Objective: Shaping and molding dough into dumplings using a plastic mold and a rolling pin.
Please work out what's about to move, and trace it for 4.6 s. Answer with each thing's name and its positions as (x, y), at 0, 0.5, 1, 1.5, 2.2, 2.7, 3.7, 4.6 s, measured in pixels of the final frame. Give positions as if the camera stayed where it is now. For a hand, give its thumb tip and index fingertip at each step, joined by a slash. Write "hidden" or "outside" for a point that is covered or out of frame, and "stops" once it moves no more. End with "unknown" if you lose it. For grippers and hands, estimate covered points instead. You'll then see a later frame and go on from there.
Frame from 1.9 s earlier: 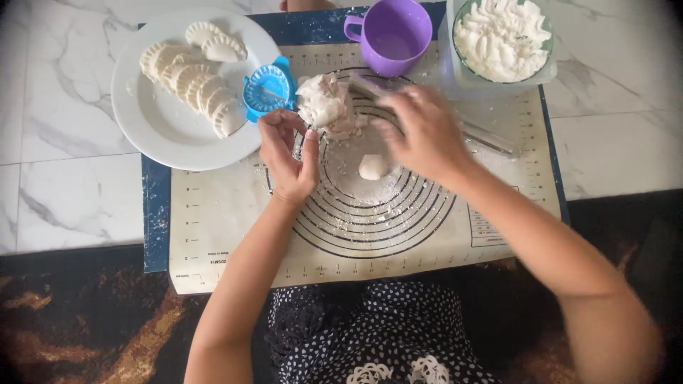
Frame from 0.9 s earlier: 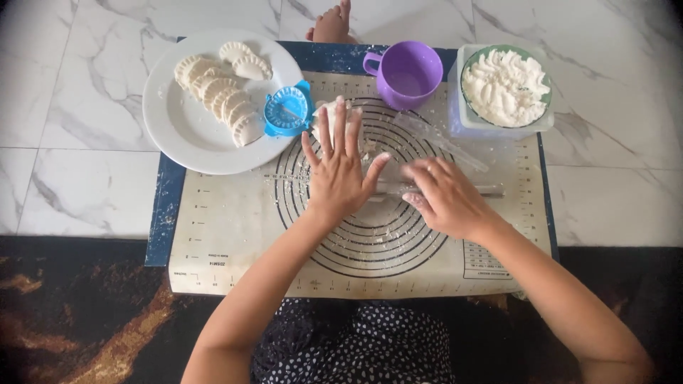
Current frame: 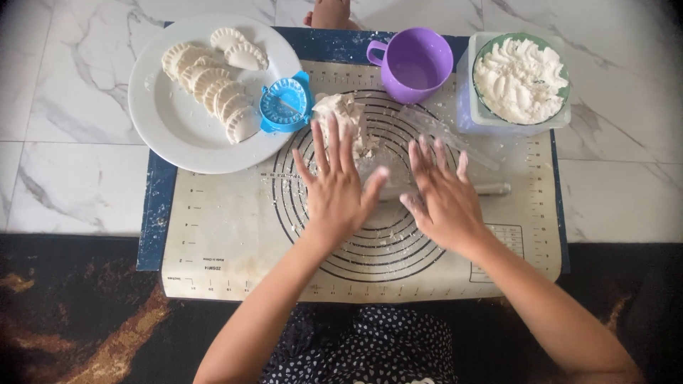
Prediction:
left hand: (386, 172)/(347, 125) (388, 159)/(345, 108) (382, 146)/(335, 99) (376, 132)/(327, 92) (386, 137)/(331, 93) (396, 144)/(341, 97) (392, 174)/(344, 123) (394, 173)/(367, 115)
right hand: (399, 190)/(411, 143) (394, 174)/(408, 126) (391, 161)/(409, 113) (393, 155)/(410, 113) (395, 154)/(414, 114) (393, 157)/(415, 111) (394, 185)/(406, 139) (391, 166)/(403, 123)

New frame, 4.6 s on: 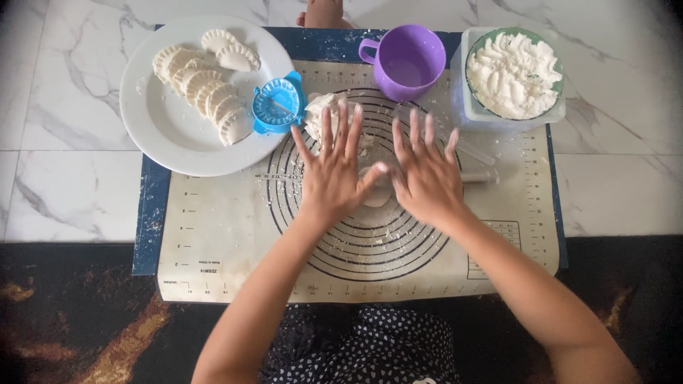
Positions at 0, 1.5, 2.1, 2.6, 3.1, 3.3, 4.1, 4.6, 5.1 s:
metal rolling pin: (406, 178) (430, 184) (469, 195) (475, 177) (475, 177) (475, 177) (475, 177) (475, 177) (486, 187)
small round piece of dough: (377, 191) (379, 188) (377, 188) (377, 188) (377, 188) (378, 186) (376, 185) (371, 171) (360, 194)
clear plastic knife: (450, 139) (450, 139) (450, 139) (443, 133) (451, 129) (436, 178) (412, 198) (465, 156) (493, 150)
left hand: (388, 167)/(359, 110) (395, 171)/(361, 112) (393, 177)/(365, 115) (384, 207)/(375, 136) (388, 203)/(375, 136) (374, 174)/(367, 144) (374, 186)/(372, 165) (362, 182)/(371, 156) (358, 205)/(343, 181)
right hand: (385, 161)/(396, 117) (389, 162)/(408, 114) (453, 196)/(450, 173) (473, 159)/(478, 141) (474, 143)/(479, 135) (463, 198)/(460, 190) (417, 205)/(417, 202) (504, 166)/(494, 161) (466, 179)/(464, 155)

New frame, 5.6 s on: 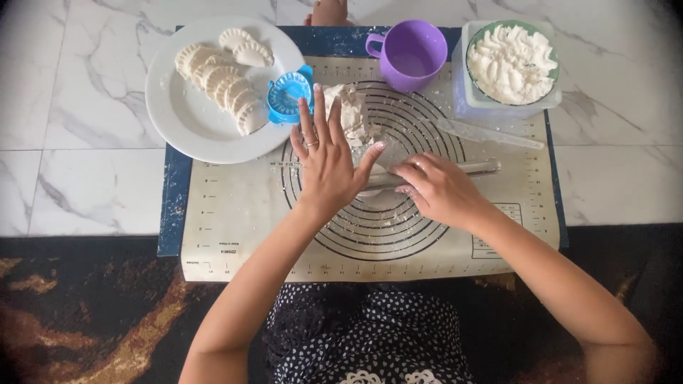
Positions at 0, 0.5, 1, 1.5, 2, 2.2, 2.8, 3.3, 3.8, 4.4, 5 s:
metal rolling pin: (408, 176) (401, 164) (400, 160) (397, 154) (401, 166) (397, 157) (400, 160) (401, 158) (405, 177) (403, 163) (409, 171)
left hand: (383, 144)/(336, 101) (370, 118)/(323, 79) (375, 116)/(328, 71) (380, 125)/(327, 73) (382, 154)/(332, 101) (377, 121)/(328, 72) (375, 119)/(326, 73) (381, 136)/(332, 83) (374, 169)/(334, 123) (374, 131)/(330, 85) (376, 141)/(335, 98)
right hand: (406, 182)/(395, 171) (389, 149)/(403, 103) (385, 137)/(401, 94) (383, 135)/(399, 94) (387, 160)/(403, 116) (380, 132)/(400, 86) (379, 136)/(400, 91) (377, 142)/(396, 92) (384, 180)/(401, 137) (378, 145)/(393, 104) (381, 157)/(396, 115)

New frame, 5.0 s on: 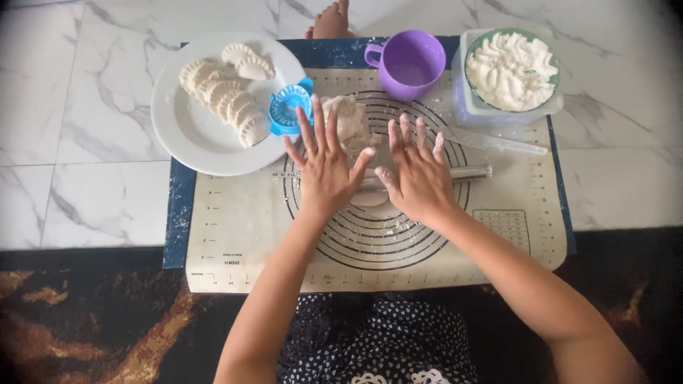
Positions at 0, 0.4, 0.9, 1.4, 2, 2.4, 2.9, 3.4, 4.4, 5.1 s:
metal rolling pin: (403, 179) (397, 173) (396, 176) (387, 158) (394, 166) (400, 193) (450, 176) (466, 164) stops
clear plastic knife: (495, 142) (495, 142) (495, 142) (495, 142) (495, 142) (495, 142) (495, 142) (495, 142) (429, 184) (395, 200)
left hand: (373, 150)/(332, 109) (377, 157)/(333, 112) (375, 172)/(336, 129) (368, 130)/(324, 83) (367, 122)/(327, 81) (369, 181)/(334, 138) (359, 155)/(307, 106) (385, 190)/(339, 122) (377, 203)/(365, 132) (363, 187)/(366, 170)
right hand: (378, 165)/(392, 123) (375, 161)/(387, 122) (377, 181)/(389, 141) (369, 141)/(380, 97) (375, 143)/(385, 98) (391, 208)/(396, 160) (450, 186)/(441, 162) (480, 156)/(476, 139) (437, 193)/(429, 182) (402, 209)/(392, 204)

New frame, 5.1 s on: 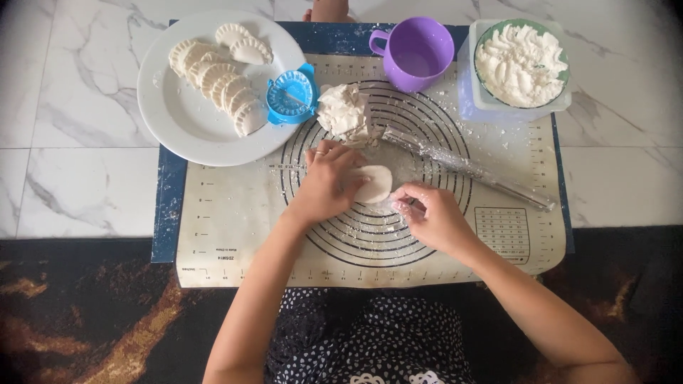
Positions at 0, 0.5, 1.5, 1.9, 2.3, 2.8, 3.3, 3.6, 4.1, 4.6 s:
small round piece of dough: (370, 183) (373, 177) (397, 103) (355, 132) (363, 126) (363, 133) stops
blue plastic dumpling mold: (291, 94) (291, 94) (291, 104) (350, 127) (364, 126) stops
left hand: (365, 185)/(368, 167) (378, 181)/(376, 163) (279, 76)/(282, 89) (305, 95)/(350, 99) (327, 106)/(363, 100) (368, 153)/(372, 116) (372, 153)/(370, 111) (371, 154)/(370, 114) (373, 159)/(372, 118) (367, 159)/(366, 112)
right hand: (403, 208)/(393, 202) (384, 204)/(373, 164) (404, 93)/(401, 81) (367, 123)/(358, 113) (375, 119)/(372, 108) (374, 121)/(366, 110) (371, 113)/(376, 107) (374, 110)/(375, 104) (372, 109)/(379, 82) (363, 124)/(374, 98)

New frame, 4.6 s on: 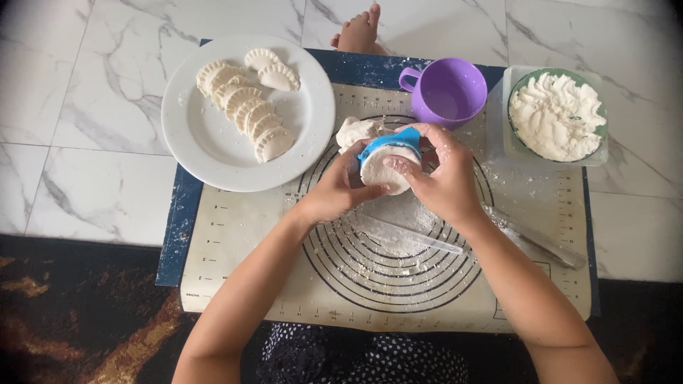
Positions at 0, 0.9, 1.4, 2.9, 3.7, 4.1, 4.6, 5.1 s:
small round piece of dough: (388, 170) (395, 160) (395, 164) (373, 164) (356, 146) (364, 151) (352, 150) (366, 154)
blue plastic dumpling mold: (390, 161) (389, 160) (394, 165) (364, 168) (354, 146) (362, 150) (352, 152) (367, 152)
left hand: (384, 195)/(387, 146) (375, 184)/(383, 142) (399, 180)/(391, 159) (362, 162)/(378, 139) (339, 132)/(353, 133) (353, 136)/(367, 137) (357, 162)/(361, 127) (375, 179)/(380, 147)
right hand: (385, 161)/(398, 135) (390, 157)/(406, 123) (449, 149)/(397, 141) (376, 170)/(375, 147) (360, 176)/(375, 166) (385, 158)/(386, 151) (376, 169)/(376, 158) (393, 162)/(391, 150)

